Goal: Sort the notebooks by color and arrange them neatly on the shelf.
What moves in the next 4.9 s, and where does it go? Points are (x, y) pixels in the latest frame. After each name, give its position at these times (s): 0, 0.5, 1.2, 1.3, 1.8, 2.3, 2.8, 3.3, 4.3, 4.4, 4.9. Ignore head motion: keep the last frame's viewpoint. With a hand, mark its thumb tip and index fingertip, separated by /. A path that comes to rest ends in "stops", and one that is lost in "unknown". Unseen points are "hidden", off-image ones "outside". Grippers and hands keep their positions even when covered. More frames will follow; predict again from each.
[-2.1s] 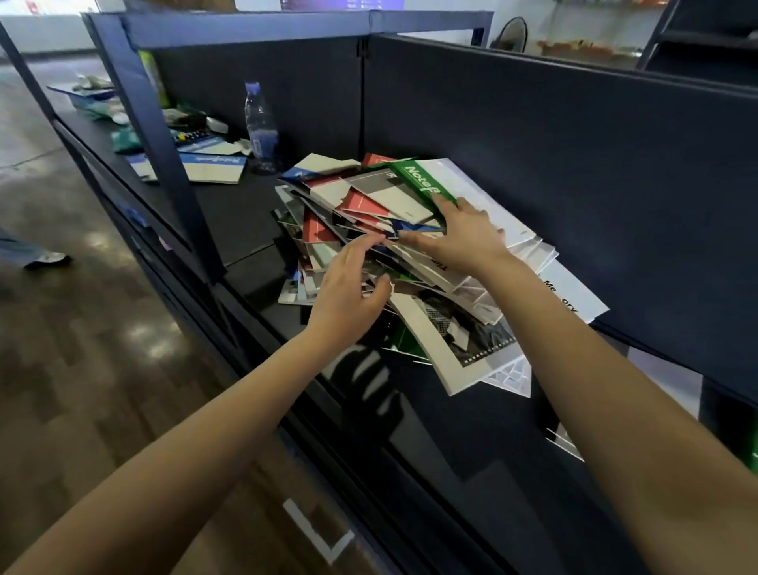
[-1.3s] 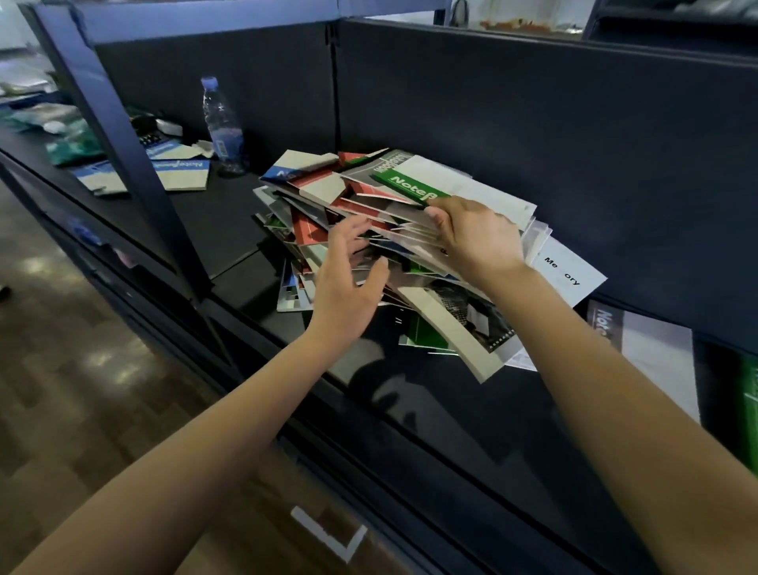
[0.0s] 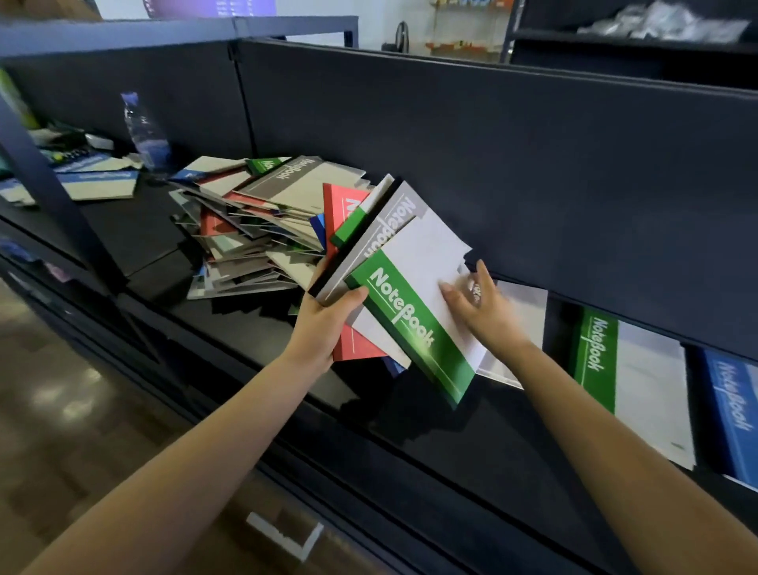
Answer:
green and white notebook: (417, 302) (528, 350) (733, 463) (729, 464) (708, 484) (727, 419) (646, 384) (691, 450) stops
gray and white notebook: (388, 231) (547, 247) outside outside (663, 393) (551, 396) (524, 410) (579, 369) (615, 360) (616, 354) (544, 332)
green and white notebook: (359, 217) (513, 227) (717, 319) (708, 327) (655, 339) (534, 325) (505, 328) (539, 297) (497, 359) (493, 388) (463, 402)
red and white notebook: (343, 219) (458, 208) (585, 414) (592, 440) (562, 443) (456, 414) (423, 427) (476, 414) (444, 401) (432, 422) (390, 433)
blue and white notebook: (319, 228) (433, 226) (583, 308) (579, 322) (541, 333) (521, 474) (484, 497) (552, 457) (468, 461) (449, 488) (414, 501)
left hand: (364, 291)/(357, 261) (483, 299)/(481, 291) (628, 347)/(628, 334) (630, 366)/(633, 351) (592, 371)/(588, 344) (480, 354)/(485, 334) (454, 364)/(459, 337) (492, 337)/(494, 318) (422, 325)/(428, 319) (420, 343)/(425, 338) (391, 351)/(397, 347)
right hand: (440, 283)/(478, 259) (553, 312)/(574, 284) (743, 416)/(743, 425) outside (714, 452)/(729, 432) outside (665, 372)/(682, 342) (642, 347)/(634, 348) (643, 345)/(672, 329) (642, 333)/(664, 311) (568, 318)/(572, 301)

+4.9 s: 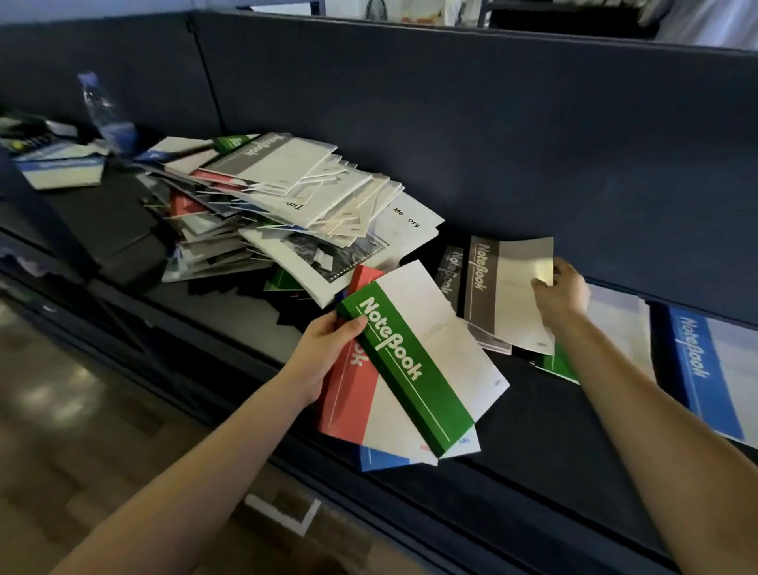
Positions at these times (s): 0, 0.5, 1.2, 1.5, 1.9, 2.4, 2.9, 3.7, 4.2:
gray and white notebook: (512, 293) (467, 288) stops
green and white notebook: (424, 353) (438, 362) (627, 357) (654, 358) (603, 342) (633, 332) stops
red and white notebook: (367, 397) (375, 399) (552, 320) (535, 306) (478, 293) (519, 312) (582, 327) outside outside
blue and white notebook: (391, 458) (386, 466) (527, 416) (497, 389) (455, 382) (486, 401) (531, 412) (663, 454) (742, 470)
left hand: (365, 319)/(371, 315) (378, 319)/(386, 317) (537, 318)/(534, 290) (499, 294)/(490, 265) (443, 286)/(440, 261) (481, 299)/(474, 284) (514, 304)/(510, 283) (670, 348)/(677, 326) (750, 358)/(755, 340)
right hand: (538, 282)/(542, 266) (506, 281)/(525, 252) (634, 340)/(663, 330) (676, 346)/(702, 332) (625, 333)/(651, 313) (551, 305)/(559, 296) (594, 337)/(613, 322) outside outside

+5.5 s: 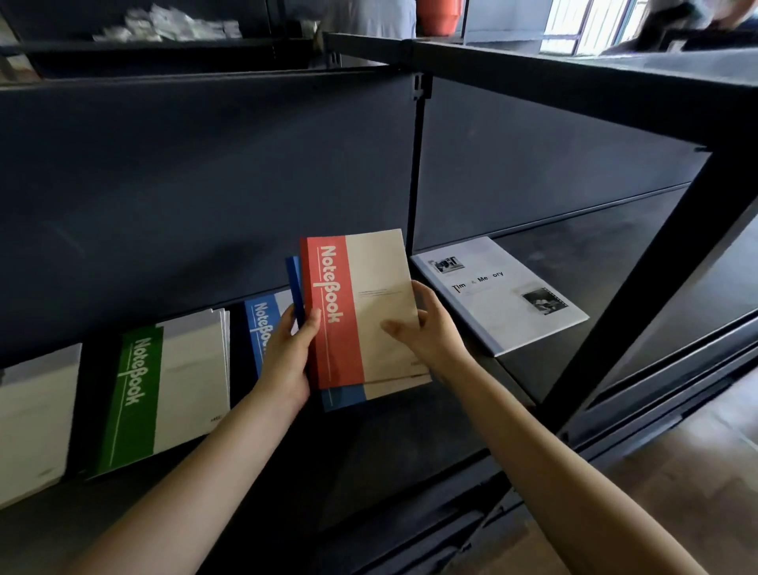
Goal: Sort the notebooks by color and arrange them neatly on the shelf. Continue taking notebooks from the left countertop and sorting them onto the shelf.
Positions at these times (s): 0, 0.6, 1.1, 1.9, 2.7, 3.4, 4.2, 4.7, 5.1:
red and white notebook: (364, 308) (414, 303) (400, 306) stops
blue and white notebook: (367, 390) (303, 325) (275, 344) (255, 340) (300, 337) stops
left hand: (319, 305)/(317, 298) (253, 306)/(251, 301) (222, 332)/(232, 328) (172, 408)/(152, 362) (186, 407)/(185, 378) outside unknown
right hand: (379, 321)/(402, 284) (430, 305)/(434, 269) (390, 296)/(388, 281) (271, 332)/(285, 281) (308, 337)/(296, 307) outside outside outside outside

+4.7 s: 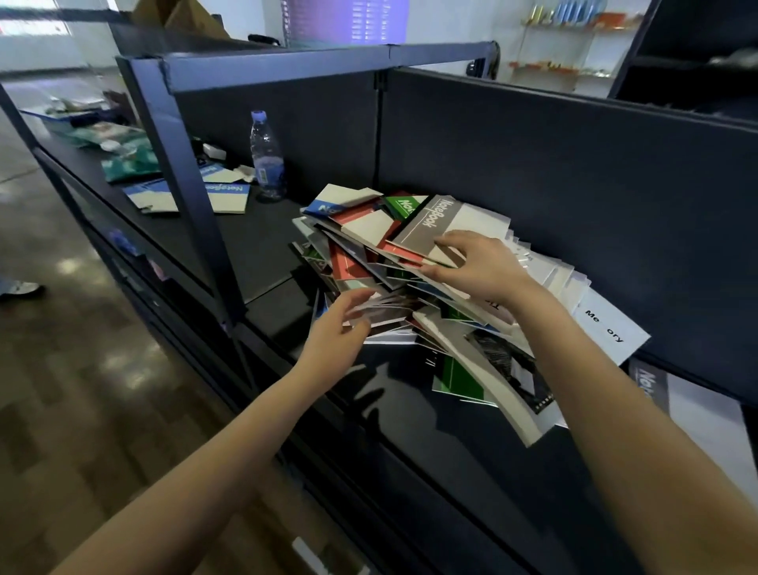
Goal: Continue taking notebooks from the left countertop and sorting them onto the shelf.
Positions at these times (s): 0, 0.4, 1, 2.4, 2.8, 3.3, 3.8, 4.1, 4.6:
gray and white notebook: (452, 231) (452, 231) (476, 233) (624, 385) outside outside outside (739, 437) (669, 432)
green and white notebook: (406, 206) (406, 206) (417, 208) (625, 265) outside outside (731, 483) (629, 491) (629, 490)
red and white notebook: (403, 253) (402, 251) (427, 240) (723, 244) outside outside outside (696, 408) (672, 393)
left hand: (364, 316)/(378, 288) (370, 321)/(383, 293) (377, 295)/(383, 267) (636, 320)/(639, 243) outside outside outside (618, 487)/(611, 438) (613, 479)/(593, 427)
right hand: (421, 262)/(434, 236) (429, 261)/(437, 240) (462, 251)/(467, 244) (717, 376)/(749, 334) outside outside outside outside (732, 446)/(757, 385)

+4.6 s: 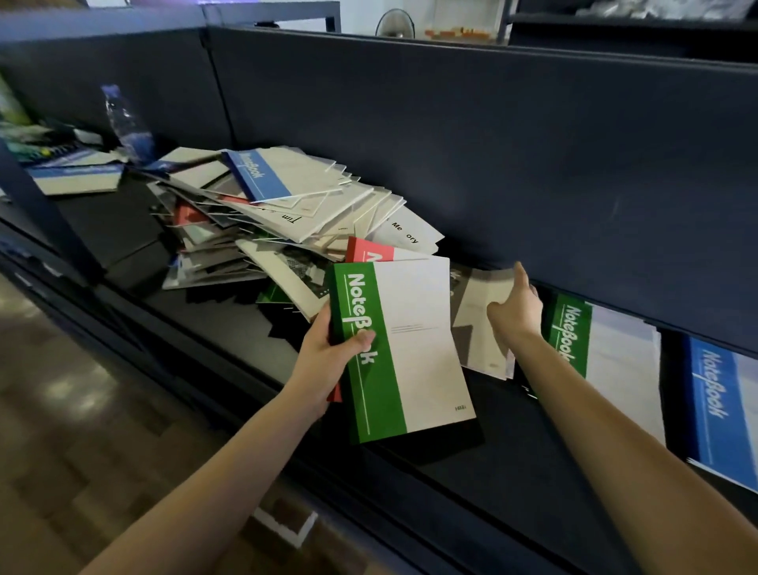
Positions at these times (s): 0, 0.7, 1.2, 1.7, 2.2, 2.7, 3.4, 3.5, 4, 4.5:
gray and white notebook: (486, 318) (454, 311) stops
green and white notebook: (400, 346) (524, 342) (619, 354) (591, 358) stops
red and white notebook: (379, 251) (521, 248) (516, 297) (540, 304) outside outside outside outside outside outside
left hand: (373, 335)/(362, 300) (501, 327)/(488, 289) (505, 301)/(479, 261) (514, 300)/(485, 264) (701, 371)/(687, 331) outside outside outside outside (484, 282)/(478, 253)
right hand: (502, 309)/(520, 261) (539, 332)/(567, 309) (650, 344)/(696, 327) (636, 343)/(682, 314) outside outside outside outside outside (528, 267)/(520, 258)

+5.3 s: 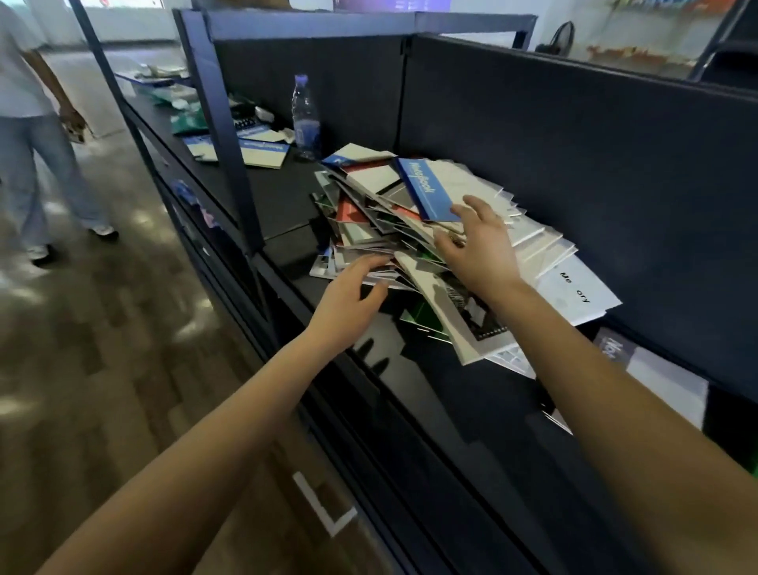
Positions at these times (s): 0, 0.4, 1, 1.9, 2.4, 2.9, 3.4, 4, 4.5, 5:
blue and white notebook: (450, 190) (449, 188) (439, 186) (404, 207) (401, 216) (498, 238) outside outside outside outside
gray and white notebook: hidden hidden hidden hidden hidden (518, 128) (685, 294) outside outside outside
left hand: (384, 279)/(389, 257) (375, 252)/(382, 232) (367, 239)/(378, 223) (379, 196)/(391, 201) (396, 232)/(388, 194) (476, 249)/(471, 196) (692, 358)/(698, 299) outside outside outside
right hand: (435, 228)/(452, 204) (399, 206)/(434, 194) (404, 203)/(432, 204) (409, 243)/(412, 235) (396, 265)/(397, 251) (511, 267)/(540, 241) outside outside outside outside

